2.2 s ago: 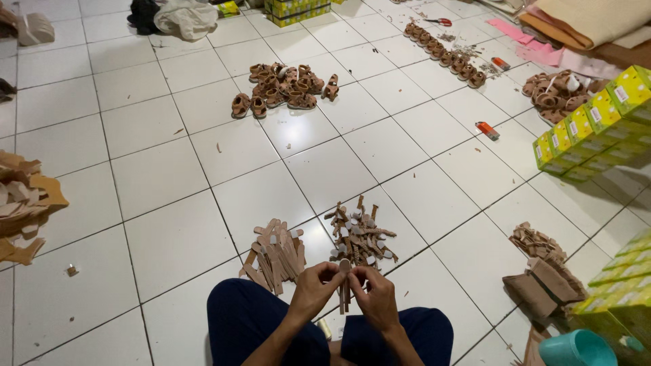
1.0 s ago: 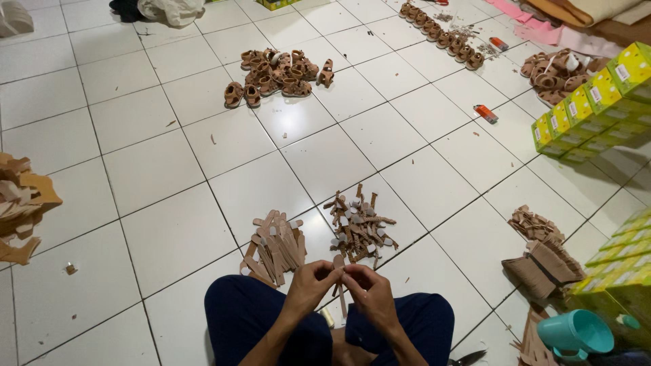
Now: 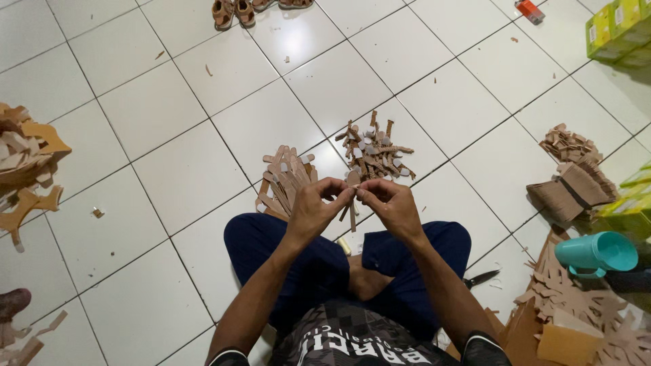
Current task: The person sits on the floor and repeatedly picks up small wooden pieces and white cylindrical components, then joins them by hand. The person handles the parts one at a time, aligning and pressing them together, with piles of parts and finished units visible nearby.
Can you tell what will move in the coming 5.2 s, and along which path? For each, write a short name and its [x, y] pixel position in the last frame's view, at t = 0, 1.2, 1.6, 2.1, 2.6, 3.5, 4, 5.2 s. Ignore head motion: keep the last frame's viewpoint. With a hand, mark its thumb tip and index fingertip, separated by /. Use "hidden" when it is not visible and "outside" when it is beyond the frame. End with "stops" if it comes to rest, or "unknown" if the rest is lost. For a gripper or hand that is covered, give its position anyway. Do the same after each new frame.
right hand: [358, 193]/[357, 189] [361, 184]/[353, 195] [352, 198]/[353, 193] [361, 196]/[364, 192] [357, 193]/[355, 194] [355, 199]/[355, 192] [353, 198]/[350, 202] [349, 201]/[352, 198]

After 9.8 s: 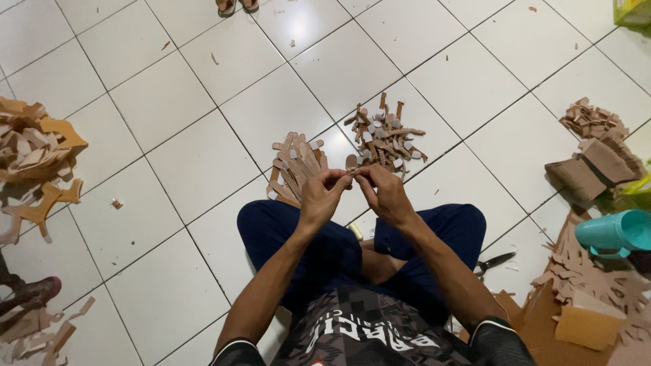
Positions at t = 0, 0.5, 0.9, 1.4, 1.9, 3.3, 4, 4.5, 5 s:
tan slit sandal strap: [352, 172] [358, 173] [363, 171] [364, 168] [363, 172] [347, 171] [359, 170] [369, 182] [356, 173]
left hand: [348, 178]/[348, 175] [354, 177]/[352, 177] [360, 178]/[360, 178] [360, 177]/[363, 169] [361, 179]/[360, 176] [348, 178]/[349, 176] [360, 180]/[359, 173] [362, 189]/[363, 185] [354, 179]/[355, 177]
right hand: [357, 177]/[357, 173] [362, 176]/[360, 175] [367, 173]/[365, 172] [368, 174]/[364, 171] [368, 164]/[362, 168] [355, 181]/[349, 175] [365, 177]/[363, 174] [369, 175]/[367, 170] [362, 180]/[362, 174]

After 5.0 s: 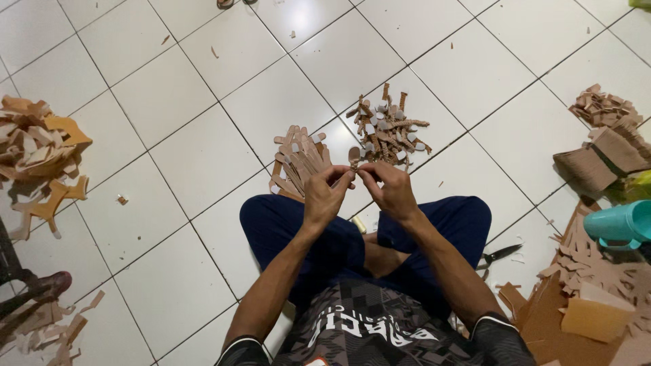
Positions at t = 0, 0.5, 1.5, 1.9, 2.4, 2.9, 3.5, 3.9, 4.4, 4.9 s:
tan slit sandal strap: [354, 166] [358, 169] [357, 166] [356, 164] [360, 161] [359, 164] [354, 157] [372, 150] [383, 155] [378, 148]
left hand: [351, 173]/[353, 171] [355, 173]/[353, 170] [357, 177]/[358, 169] [355, 173]/[356, 169] [357, 168]/[355, 164] [356, 175]/[357, 172] [353, 166]/[353, 164] [370, 160]/[369, 160] [381, 159]/[383, 165] [376, 156]/[374, 149]
right hand: [360, 173]/[360, 167] [364, 173]/[363, 173] [364, 171]/[362, 170] [364, 170]/[361, 166] [363, 162]/[358, 170] [371, 162]/[365, 165] [361, 168]/[361, 162] [376, 161]/[373, 163] [384, 163]/[391, 157] [381, 148]/[374, 152]

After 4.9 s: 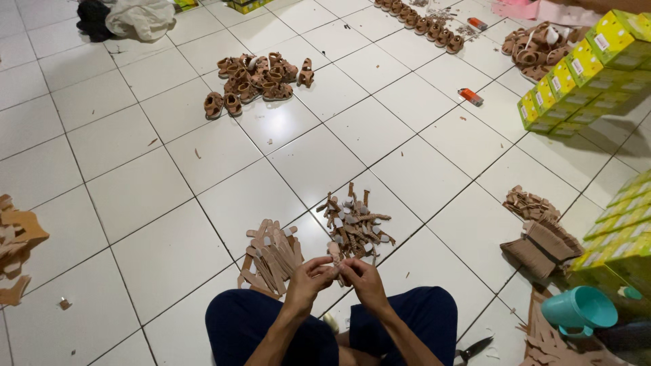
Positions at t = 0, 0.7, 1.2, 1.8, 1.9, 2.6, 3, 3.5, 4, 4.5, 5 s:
tan slit sandal strap: [337, 261] [312, 242] [309, 258] [313, 255] [312, 250] [309, 255] [311, 255] [308, 252] [305, 254] [309, 252] [301, 255]
left hand: [335, 269]/[333, 261] [309, 257]/[312, 252] [306, 265]/[303, 259] [306, 275]/[309, 269] [308, 272]/[310, 265] [304, 268]/[306, 263] [309, 270]/[313, 272] [305, 268]/[308, 258] [307, 270]/[306, 265] [307, 267]/[305, 263] [306, 273]/[307, 266]
right hand: [339, 262]/[333, 265] [318, 255]/[317, 255] [310, 263]/[310, 269] [313, 257]/[310, 256] [314, 248]/[308, 250] [315, 267]/[315, 268] [315, 271]/[320, 268] [314, 269]/[312, 265] stops

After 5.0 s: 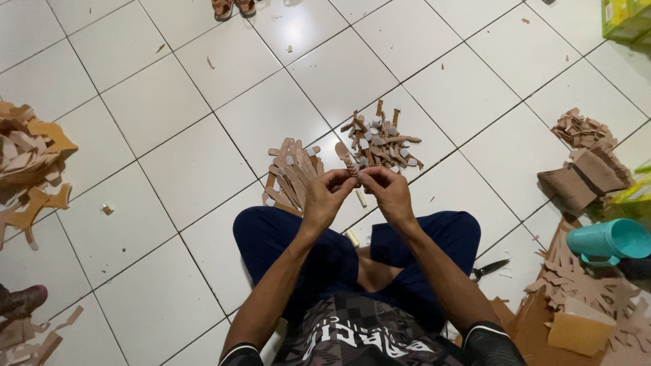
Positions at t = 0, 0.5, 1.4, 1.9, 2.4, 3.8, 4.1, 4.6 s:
tan slit sandal strap: [349, 164] [356, 165] [355, 162] [356, 168] [354, 172] [354, 187] [345, 212] [310, 202]
left hand: [355, 181]/[354, 175] [355, 180]/[356, 174] [355, 178]/[351, 172] [357, 185]/[361, 181] [355, 187]/[356, 183] [357, 190]/[345, 182] [347, 214]/[346, 213] [314, 205]/[314, 205]
right hand: [361, 176]/[358, 175] [363, 178]/[362, 179] [363, 180]/[361, 176] [367, 181]/[363, 184] [362, 184]/[358, 185] [365, 192]/[367, 187] [355, 212]/[357, 204] [330, 166]/[342, 157]

